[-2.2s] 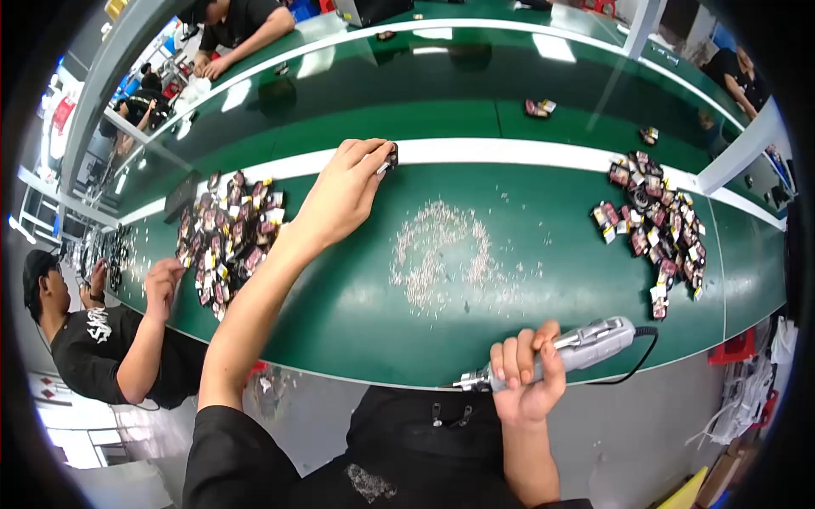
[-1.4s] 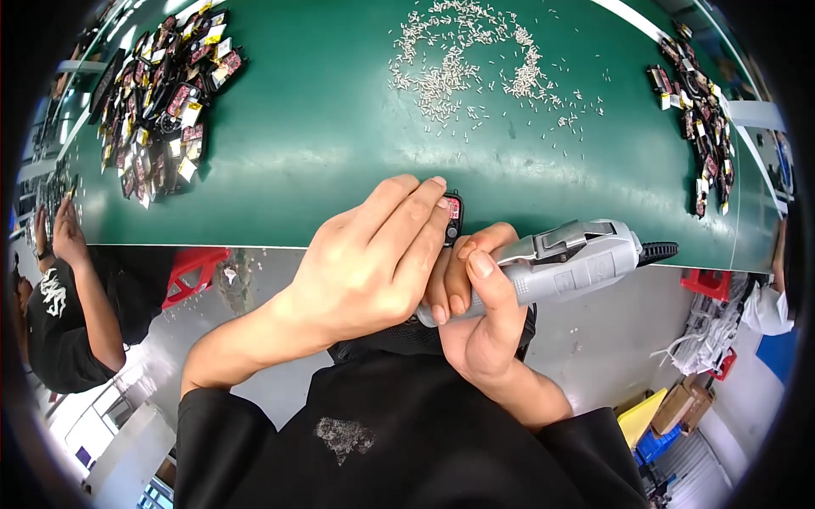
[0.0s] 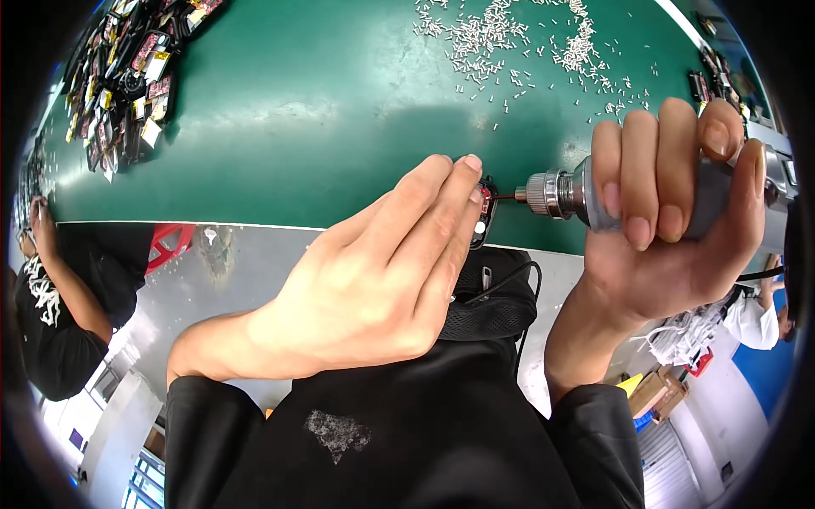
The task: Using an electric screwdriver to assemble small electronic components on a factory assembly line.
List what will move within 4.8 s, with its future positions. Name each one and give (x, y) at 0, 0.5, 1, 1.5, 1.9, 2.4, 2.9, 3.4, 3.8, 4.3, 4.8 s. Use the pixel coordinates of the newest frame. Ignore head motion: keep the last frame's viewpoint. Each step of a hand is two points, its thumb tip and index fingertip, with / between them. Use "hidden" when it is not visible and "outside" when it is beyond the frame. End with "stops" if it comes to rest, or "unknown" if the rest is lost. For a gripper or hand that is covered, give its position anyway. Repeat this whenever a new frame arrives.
silver electric screwdriver: (662, 199) (701, 177) (729, 278) (673, 230) (679, 237) (712, 276) (706, 282) (700, 268) (695, 247) (672, 236) (673, 243)
small black electronic module: (481, 211) (477, 200) (253, 90) hidden hidden hidden hidden hidden hidden hidden hidden
tiny silver screw: hidden hidden hidden hidden hidden (537, 204) (555, 255) (581, 245) (560, 223) hidden hidden
left hand: (433, 237)/(458, 190) (425, 229)/(466, 180) (234, 142)/(231, 72) outside outside (519, 193)/(526, 194) (556, 246)/(550, 256) (546, 230)/(537, 232) outside unknown
right hand: (760, 166)/(721, 149) (748, 151)/(684, 151) (752, 286)/(733, 242) (688, 211)/(674, 202) (683, 221)/(675, 215) (752, 263)/(754, 258) (766, 281)/(762, 270) (752, 265)/(750, 253) (720, 229)/(717, 224) (671, 216)/(659, 213) (676, 223)/(666, 222)

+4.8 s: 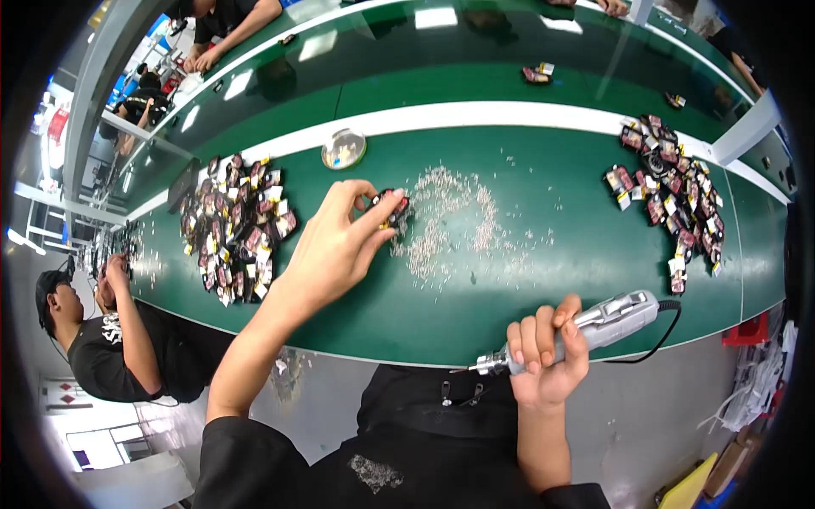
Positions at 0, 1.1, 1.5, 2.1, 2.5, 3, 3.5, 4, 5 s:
silver electric screwdriver: (573, 335) (493, 377) (524, 368) (490, 335) (499, 338) (466, 322) (588, 350) (566, 333) (572, 333)
small black electronic module: (392, 209) (421, 345) (422, 348) (418, 347) (418, 348) (414, 349) (239, 266) hidden hidden
left hand: (384, 231)/(399, 191) (423, 356)/(433, 333) (419, 369)/(433, 339) (421, 366)/(432, 339) (422, 365)/(431, 337) (414, 363)/(433, 333) (274, 272)/(264, 239) (356, 239)/(358, 217) (368, 212)/(364, 205)
right hand: (571, 319)/(562, 322) (473, 364)/(467, 357) (576, 360)/(541, 350) (537, 311)/(495, 313) (543, 308)/(506, 314) (469, 301)/(454, 307) (608, 342)/(594, 328) (574, 317)/(564, 319) (576, 318)/(565, 322)

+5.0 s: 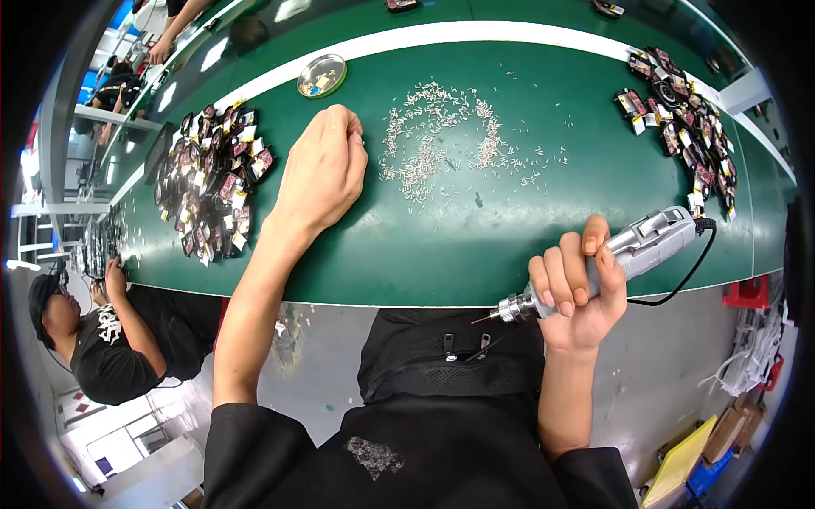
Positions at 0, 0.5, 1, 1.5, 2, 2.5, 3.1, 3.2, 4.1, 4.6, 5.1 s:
silver electric screwdriver: (602, 265) (599, 266) (598, 264) (610, 278) (607, 308) (601, 301) (593, 270) (589, 270) (579, 266) (499, 321) (515, 323)
small black electronic module: hidden hidden hidden hidden hidden hidden (319, 18) (319, 18) (367, 238) (411, 269) (442, 284)
tiny silver screw: hidden hidden hidden (447, 272) (465, 310) (475, 306) (451, 302) hidden hidden hidden hidden
left hand: (356, 138)/(351, 131) (377, 125)/(381, 115) (378, 122)/(377, 115) (436, 271)/(434, 265) (456, 302)/(467, 312) (471, 303)/(466, 305) (320, 62)/(311, 75) (317, 32)/(300, 40) (359, 259)/(375, 221) (400, 280)/(411, 251) (423, 309)/(439, 274)
right hand: (606, 247)/(594, 251) (608, 244)/(597, 249) (609, 246)/(596, 248) (647, 250)/(631, 249) (691, 289)/(676, 276) (669, 274)/(651, 265) (599, 243)/(588, 248) (591, 246)/(581, 251) (593, 241)/(582, 244) (483, 308)/(477, 304) (508, 315)/(500, 309)

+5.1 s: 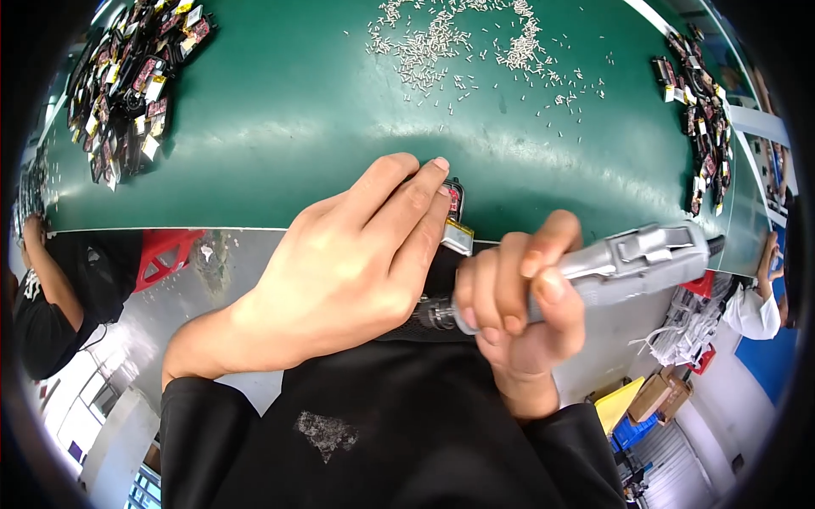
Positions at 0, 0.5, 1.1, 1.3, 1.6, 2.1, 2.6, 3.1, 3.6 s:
silver electric screwdriver: (567, 280) (629, 200) (602, 191) (601, 145) (692, 198) (649, 227) (643, 229) (653, 244) (671, 273)
small black electronic module: (453, 207) (451, 209) (457, 214) (440, 204) (419, 212) (127, 52) hidden hidden hidden
tiny silver screw: hidden hidden hidden hidden hidden hidden hidden (440, 153) (480, 249)
left hand: (403, 239)/(440, 192) (405, 235)/(432, 193) (417, 238)/(440, 199) (397, 240)/(427, 189) (371, 230)/(402, 172) (154, 82)/(152, 33) (331, 38)/(333, 28) (413, 161)/(426, 143) (474, 243)/(481, 250)
right hand: (559, 269)/(543, 257) (739, 187)/(686, 160) (711, 144)/(642, 164) (651, 99)/(586, 135) (709, 208)/(672, 164) (663, 218)/(640, 207) (651, 213)/(636, 209) (681, 219)/(675, 217) (752, 265)/(740, 253)

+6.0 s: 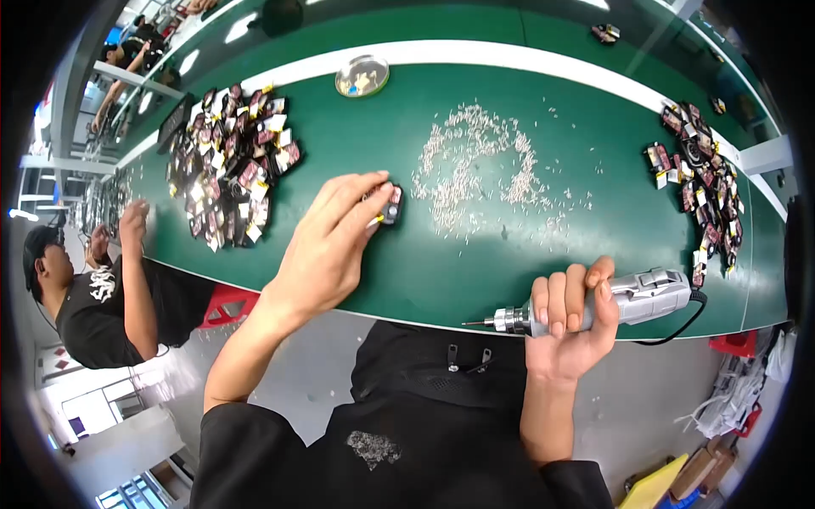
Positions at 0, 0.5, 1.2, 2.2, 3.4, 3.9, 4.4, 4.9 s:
silver electric screwdriver: (601, 305) (501, 350) (540, 317) (523, 281) (620, 320) (607, 310) (610, 313) (610, 330)
small black electronic module: (388, 205) (442, 302) (454, 312) (451, 311) (269, 198) hidden hidden hidden
left hand: (361, 218)/(391, 179) (415, 308)/(431, 283) (425, 333)/(440, 298) (430, 330)/(438, 297) (276, 213)/(265, 177) (397, 184)/(401, 165) (387, 169)/(382, 169) (448, 297)/(451, 290)
right hand: (605, 282)/(594, 283) (470, 337)/(472, 330) (615, 288)/(560, 292) (575, 235)/(534, 246) (650, 311)/(630, 286) (625, 287)/(612, 288) (624, 292)/(610, 296) (653, 303)/(638, 305)

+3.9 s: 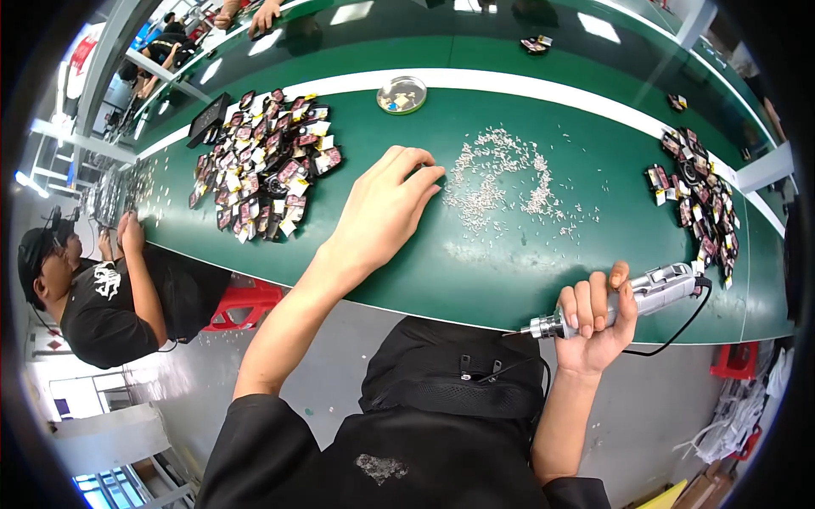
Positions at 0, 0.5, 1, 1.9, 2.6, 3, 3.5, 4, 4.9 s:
silver electric screwdriver: (615, 303) (618, 305) (620, 315) (611, 326) (606, 314) (605, 311) (588, 318) (512, 340) (549, 286)
small black electronic module: hidden hidden hidden hidden (477, 34) (460, 39) (439, 245) (462, 298) (466, 307)
tiny silver screw: hidden hidden (481, 289) (513, 325) (487, 325) hidden hidden hidden hidden
left hand: (428, 189)/(434, 171) (422, 173)/(418, 172) (473, 289)/(477, 282) (504, 324)/(501, 326) (446, 50)/(437, 43) (456, 42)/(458, 28) (410, 262)/(439, 230) (438, 307)/(453, 283) (439, 324)/(455, 294)
right hand: (630, 281)/(619, 282) (630, 285)/(618, 289) (656, 289)/(643, 290) (670, 300)/(652, 298) (607, 296)/(598, 297) (590, 296)/(587, 296) (586, 304)/(577, 302) (483, 330)/(482, 321) (618, 245)/(563, 247)

